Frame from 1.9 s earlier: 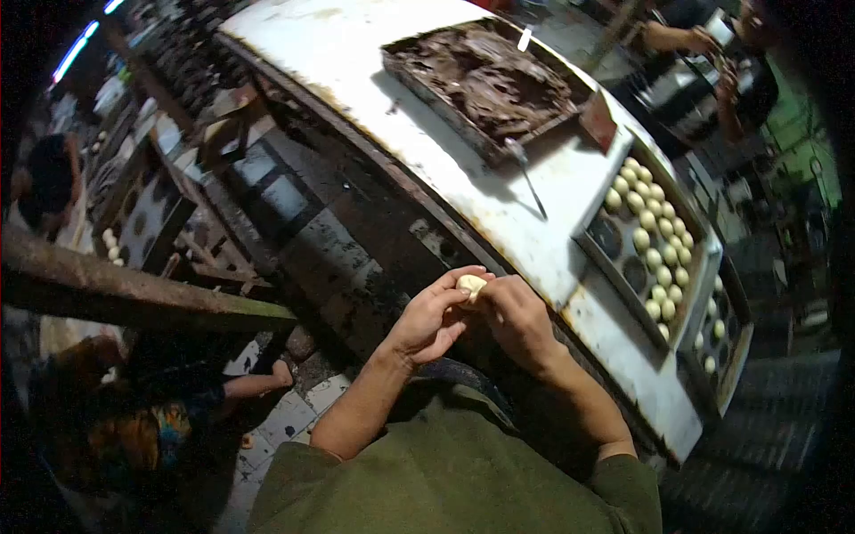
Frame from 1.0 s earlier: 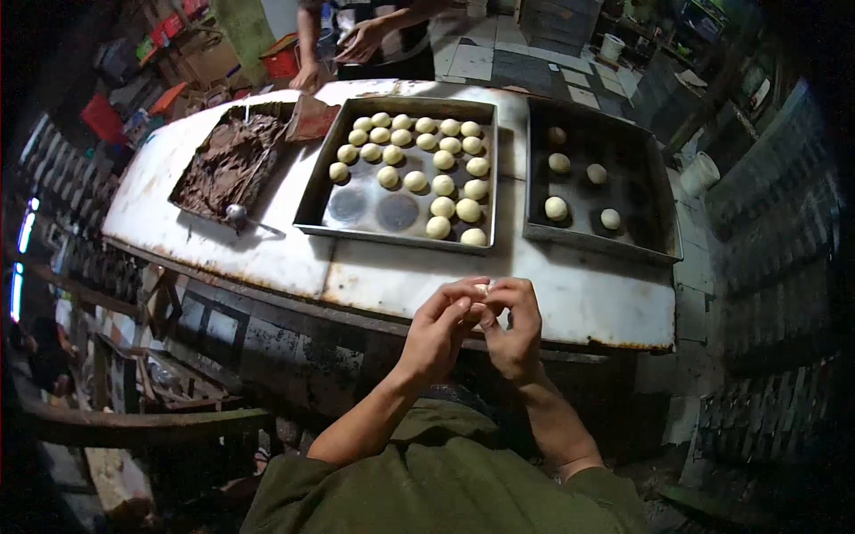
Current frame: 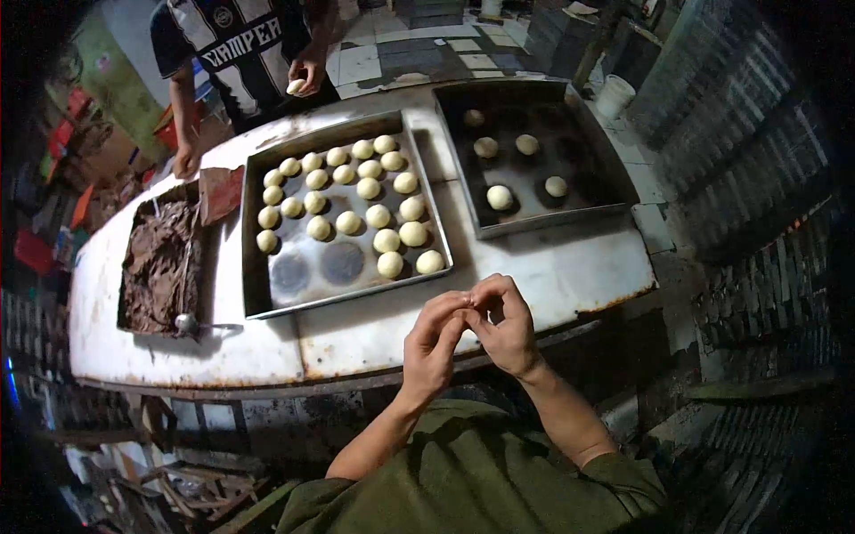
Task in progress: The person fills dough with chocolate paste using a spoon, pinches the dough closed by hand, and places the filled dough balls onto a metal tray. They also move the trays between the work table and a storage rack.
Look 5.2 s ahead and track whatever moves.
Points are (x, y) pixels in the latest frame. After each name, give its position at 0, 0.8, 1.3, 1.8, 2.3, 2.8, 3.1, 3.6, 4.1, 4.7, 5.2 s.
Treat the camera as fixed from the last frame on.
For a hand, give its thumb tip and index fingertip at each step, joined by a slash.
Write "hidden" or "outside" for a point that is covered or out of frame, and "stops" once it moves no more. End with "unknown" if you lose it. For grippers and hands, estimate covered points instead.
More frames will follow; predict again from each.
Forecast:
pale dough ball: (470, 304) (597, 174) (583, 183) stops
pale dough ball: (413, 234) (413, 234) (413, 234) (407, 234) (315, 391) (199, 407) (186, 375) (151, 363) (127, 335) (161, 403) (206, 465)
metal spoon: (202, 324) (202, 324) (202, 324) (202, 324) (202, 324) (202, 324) (161, 336) (160, 270) (154, 321) (195, 322) (205, 321)
left hand: (459, 316)/(466, 301) (578, 185)/(580, 197) (405, 318)/(408, 302) (296, 338)/(312, 329) (311, 391)/(318, 380) (188, 410)/(196, 392) (183, 380)/(186, 362) (145, 362)/(151, 351) (125, 344)/(128, 326) (151, 413)/(155, 384) (204, 465)/(197, 443)
right hand: (462, 305)/(470, 299) (593, 175)/(597, 165) (578, 180)/(580, 167) (405, 220)/(410, 213) (299, 420)/(307, 413) (198, 340)/(193, 316) (157, 342)/(146, 332) (153, 271)/(148, 273) (142, 322)/(129, 322) (185, 347)/(175, 338) (219, 476)/(198, 463)

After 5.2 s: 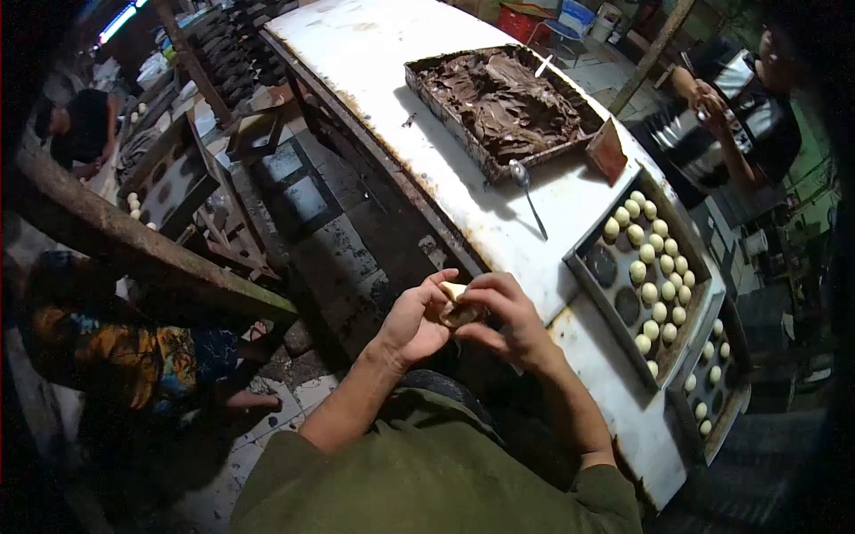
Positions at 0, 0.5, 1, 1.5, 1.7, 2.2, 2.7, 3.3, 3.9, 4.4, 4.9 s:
pale dough ball: (454, 299) (515, 372) (582, 432) (583, 425) (581, 399) (592, 401) (625, 400) (651, 389) (665, 373) (656, 385) (656, 385)
square metal baking tray: (715, 379) (715, 379) (715, 379) (715, 379) (715, 379) (715, 379) (715, 379) (715, 379) (715, 379) (709, 384) (683, 451)
left hand: (444, 291)/(459, 267) (520, 418)/(538, 392) (631, 519)/(649, 510) (658, 498)/(667, 495) (673, 445)/(677, 434) (691, 430)/(698, 424) (726, 449)/(729, 442) (745, 416)/(738, 427) (695, 425)/(688, 408) (679, 380)/(683, 359) (655, 422)/(665, 405)
right hand: (463, 328)/(467, 294) (525, 423)/(534, 405) (637, 502)/(645, 501) (646, 494)/(656, 494) (646, 466)/(663, 461) (681, 443)/(689, 437) (714, 465)/(723, 460) (739, 436)/(746, 431) (720, 397)/(727, 390) (708, 451)/(708, 448) (666, 526)/(667, 522)

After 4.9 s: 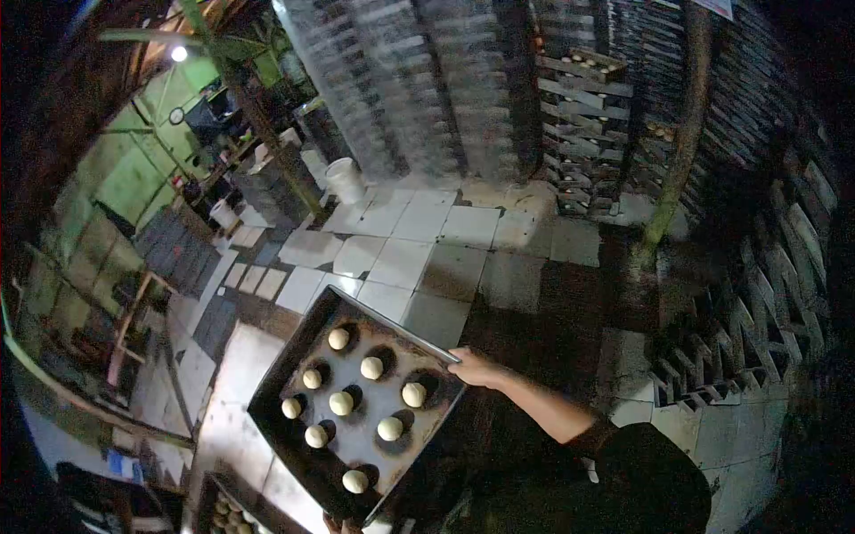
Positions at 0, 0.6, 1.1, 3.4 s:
square metal baking tray: (353, 405) (557, 204) (586, 59) hidden
left hand: (337, 509)/(318, 500) (503, 263)/(489, 251) (543, 69)/(536, 65) unknown
right hand: (447, 363)/(443, 358) (649, 223)/(644, 229) (651, 83)/(655, 89) unknown

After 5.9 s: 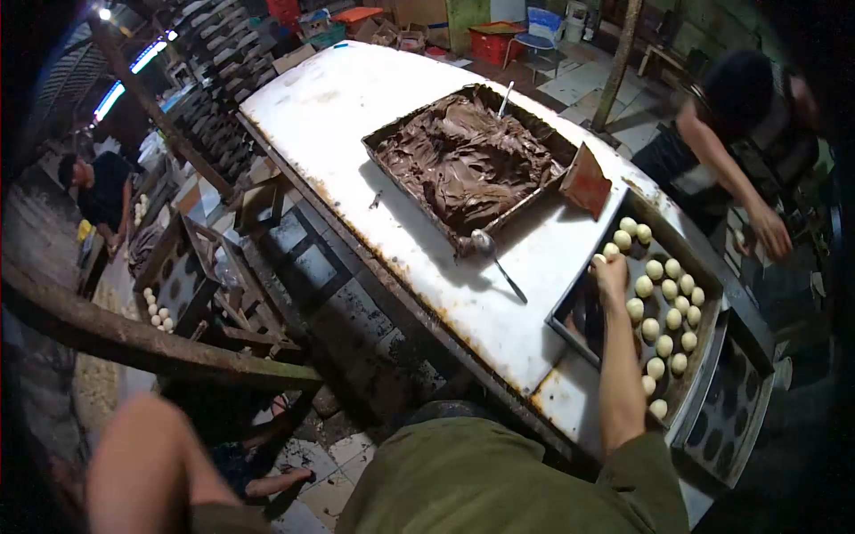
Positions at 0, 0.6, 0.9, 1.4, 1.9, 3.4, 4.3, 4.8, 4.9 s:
pale dough ball: (600, 262) (464, 264) (427, 236) (421, 173) (410, 180) (463, 513) outside (633, 500) (645, 496)
metal spoon: (496, 262) (496, 262) (493, 264) (472, 148) (448, 192) (487, 267) stops
right hand: (593, 256)/(601, 257) (502, 229)/(506, 227) (497, 270)/(500, 254) (479, 154)/(470, 145) (456, 194)/(453, 179) (474, 522)/(476, 512) outside/(614, 533) (634, 499)/(640, 498) (644, 496)/(651, 495)

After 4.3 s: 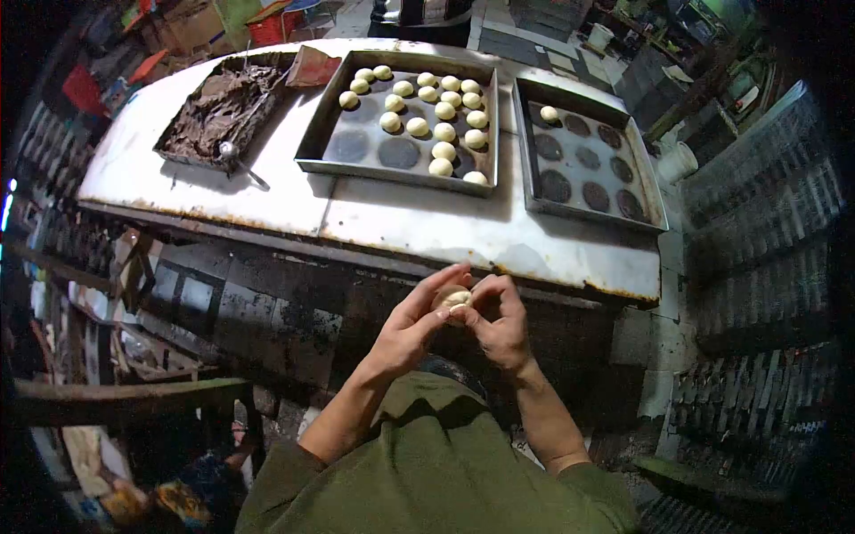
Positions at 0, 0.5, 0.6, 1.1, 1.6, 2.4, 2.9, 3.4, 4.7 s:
pale dough ball: (454, 300) (430, 239) (445, 229) (593, 227) (592, 213) (555, 179) stops
pale dough ball: (474, 179) (474, 179) (474, 179) (474, 179) (474, 179) (474, 179) (469, 179) (348, 278) (181, 169)
metal spoon: (240, 164) (240, 164) (240, 164) (240, 164) (240, 164) (240, 164) (240, 164) (240, 164) (229, 110)
left hand: (445, 299)/(454, 262) (411, 244)/(429, 236) (434, 237)/(452, 220) (601, 233)/(610, 219) (591, 188)/(592, 191) (428, 166)/(431, 159) (397, 202)/(400, 188) (353, 275)/(368, 256) (164, 165)/(175, 157)
right hand: (456, 305)/(470, 297) (431, 230)/(440, 224) (449, 223)/(457, 217) (592, 236)/(592, 233) (612, 198)/(614, 191) (547, 173)/(551, 159) (471, 176)/(475, 163) (316, 228)/(329, 224) (223, 109)/(223, 108)

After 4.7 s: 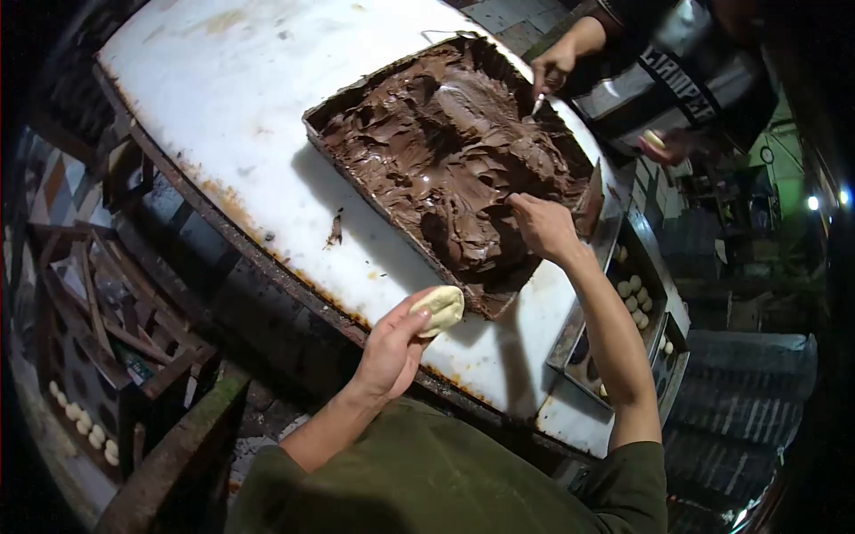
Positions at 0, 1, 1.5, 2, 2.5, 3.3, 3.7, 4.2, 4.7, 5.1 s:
pale dough ball: (438, 310) (510, 431) (477, 488) hidden hidden (613, 446) (624, 434) (652, 446) (659, 422) (648, 408)
metal spoon: (509, 202) (511, 329) stops
left hand: (426, 307)/(442, 285) (523, 459)/(523, 410) (489, 499)/(493, 480) (516, 526)/(520, 510) (592, 522)/(600, 512) (622, 442)/(624, 438) (639, 435)/(640, 428) (662, 449)/(663, 442) (666, 426)/(658, 417) (615, 465)/(607, 451)
right hand: (516, 210)/(512, 201) (550, 419)/(518, 431) (501, 511)/(502, 503) outside/(527, 533) (587, 512)/(589, 511) (621, 456)/(624, 453) (632, 448)/(638, 443) (662, 448)/(666, 445) (661, 430)/(672, 422) (652, 415)/(660, 401)

